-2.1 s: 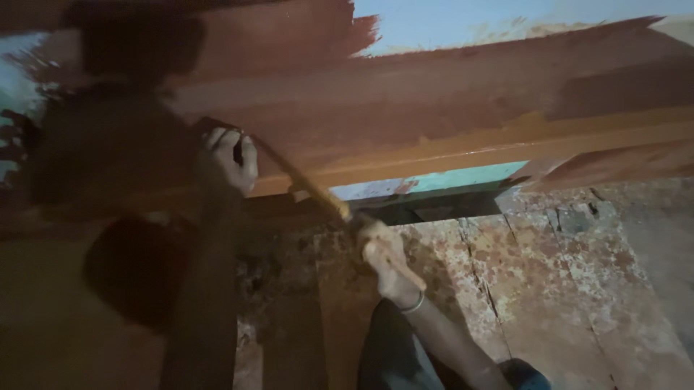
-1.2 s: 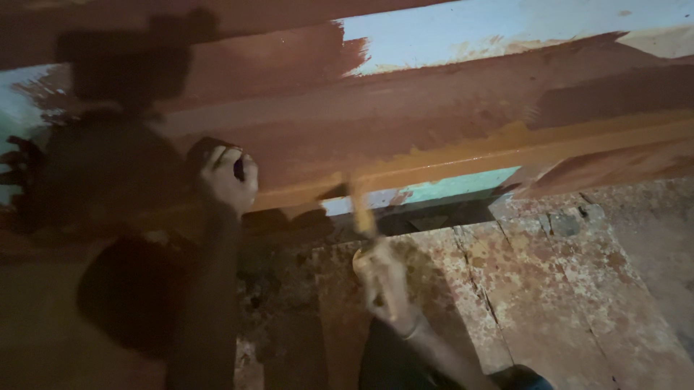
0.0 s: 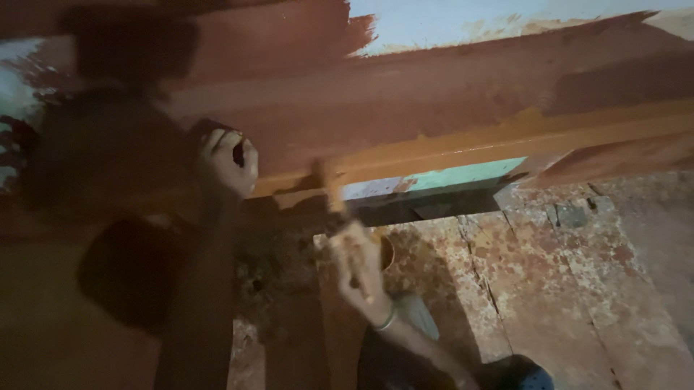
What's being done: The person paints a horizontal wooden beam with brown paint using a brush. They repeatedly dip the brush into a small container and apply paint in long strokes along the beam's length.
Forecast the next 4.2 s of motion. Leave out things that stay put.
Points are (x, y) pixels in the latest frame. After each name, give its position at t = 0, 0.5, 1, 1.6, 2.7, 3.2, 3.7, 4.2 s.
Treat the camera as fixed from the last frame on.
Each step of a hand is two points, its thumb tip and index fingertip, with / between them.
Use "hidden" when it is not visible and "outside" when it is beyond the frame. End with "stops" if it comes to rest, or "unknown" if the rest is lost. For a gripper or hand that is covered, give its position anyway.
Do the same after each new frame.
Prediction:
wide paintbrush with wooden handle: (338, 214) (442, 187) (406, 201) (350, 196) (475, 207) (587, 195) (504, 195) (690, 194)
left hand: (245, 141)/(241, 138) (250, 133)/(243, 128) (249, 135)/(249, 126) (203, 131)/(214, 119) (235, 134)/(237, 131) (249, 126)/(245, 118) (251, 129)/(243, 124) (248, 132)/(236, 128)
right hand: (345, 256)/(350, 238) (489, 186)/(468, 186) (392, 215)/(386, 213) (394, 189)/(372, 196) (513, 209)/(484, 199) (589, 204)/(582, 206) (536, 200)/(523, 209) outside/(673, 200)

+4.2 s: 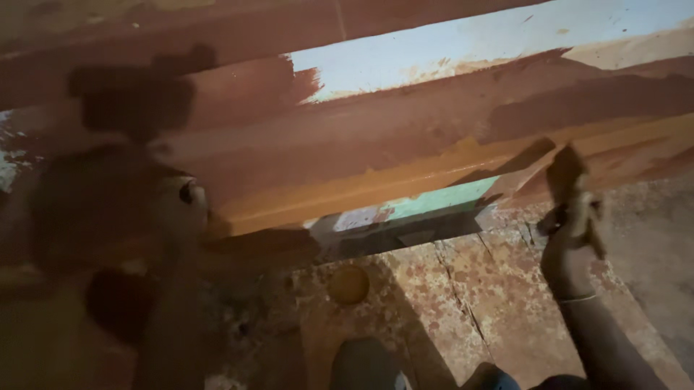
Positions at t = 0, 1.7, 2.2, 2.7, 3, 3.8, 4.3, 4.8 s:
wide paintbrush with wooden handle: (576, 195) (373, 274) (354, 289) (392, 229) (439, 155) hidden hidden hidden
left hand: (199, 174)/(190, 172) (207, 190)/(188, 171) (349, 289)/(335, 260) (368, 275)/(348, 235) (364, 206)/(313, 121) unknown
right hand: (584, 195)/(567, 202) (368, 258)/(365, 272) (334, 301)/(328, 295) (416, 263)/(390, 258) (539, 177)/(521, 183) unknown

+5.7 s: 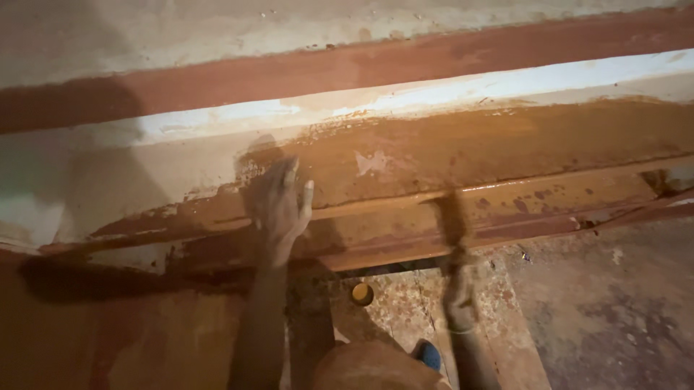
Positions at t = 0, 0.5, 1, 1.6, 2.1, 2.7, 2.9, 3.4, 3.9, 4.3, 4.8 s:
wide paintbrush with wooden handle: (455, 241) (362, 254) (495, 243) (304, 265) (427, 249) (359, 258) (467, 253) (335, 259) (538, 237) (389, 265) (612, 220)
left hand: (308, 182)/(292, 157) (302, 179)/(291, 156) (313, 185)/(301, 158) (266, 170)/(297, 151) (271, 167)/(301, 154) (272, 167)/(300, 157) (276, 168)/(299, 159) (275, 166)/(289, 158) (303, 173)/(295, 158) (327, 171)/(313, 155) (372, 176)/(357, 153)
right hand: (455, 253)/(454, 245) (366, 259)/(360, 254) (499, 250)/(485, 253) (309, 272)/(305, 270) (420, 255)/(411, 254) (364, 283)/(365, 266) (466, 262)/(459, 259) (348, 274)/(345, 273) (519, 236)/(526, 231) (407, 275)/(408, 270) (610, 228)/(601, 224)

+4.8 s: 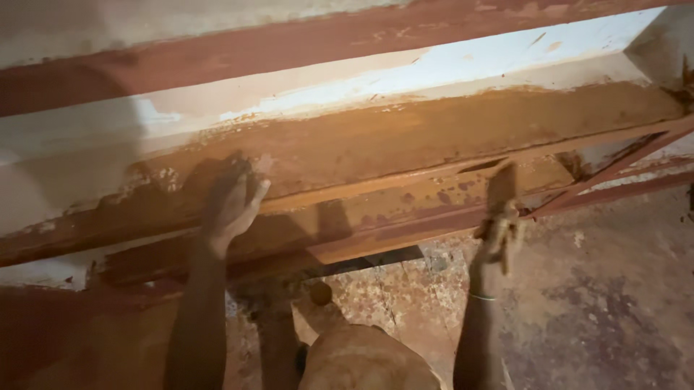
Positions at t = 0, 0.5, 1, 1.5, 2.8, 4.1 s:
wide paintbrush with wooden handle: (502, 208) (386, 231) (547, 190) (467, 204) (436, 212) (196, 248)
left hand: (267, 182)/(255, 161) (274, 176)/(247, 154) (272, 179)/(244, 156) (274, 179)/(252, 159) (281, 182)/(250, 151) (102, 174)/(128, 163)
right hand: (499, 215)/(495, 212) (399, 248)/(400, 244) (548, 195)/(539, 194) (482, 229)/(477, 221) (432, 226)/(433, 215) (187, 273)/(182, 272)

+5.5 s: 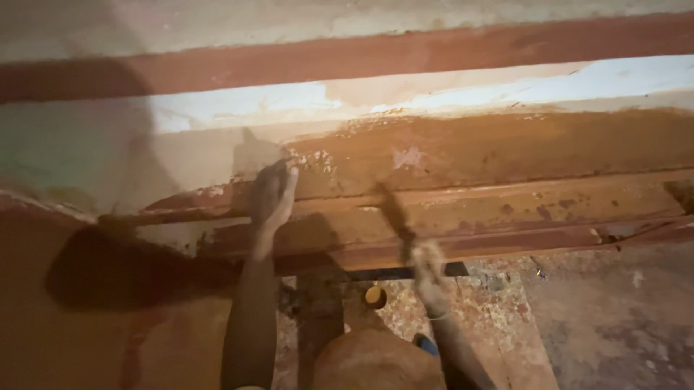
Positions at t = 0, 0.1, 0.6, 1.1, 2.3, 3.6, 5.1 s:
wide paintbrush with wooden handle: (406, 233) (456, 227) (528, 229) (429, 237) (514, 232) (548, 232) (506, 230)
left hand: (293, 168)/(291, 157) (293, 166)/(290, 155) (303, 163)/(292, 146) (334, 173)/(317, 156) (341, 179)/(322, 158) (349, 181)/(325, 150) (347, 181)/(324, 156)
right hand: (410, 245)/(405, 247) (467, 241)/(459, 233) (523, 243)/(525, 239) (437, 250)/(435, 251) (522, 244)/(514, 250) (549, 244)/(541, 242) (523, 249)/(511, 233)

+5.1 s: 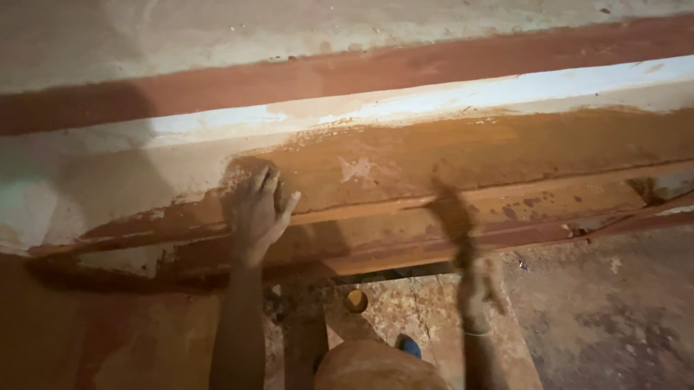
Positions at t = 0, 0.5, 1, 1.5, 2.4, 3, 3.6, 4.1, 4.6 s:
wide paintbrush with wooden handle: (462, 236) (402, 245) (484, 239) (397, 250) (405, 245) (498, 238) (360, 265) (520, 241) (386, 259)
right hand: (478, 255)/(467, 239) (406, 264)/(407, 260) (497, 253)/(492, 254) (403, 270)/(399, 269) (411, 268)/(403, 260) (497, 258)/(494, 258) (373, 286)/(366, 284) (523, 249)/(517, 249) (385, 280)/(386, 277)

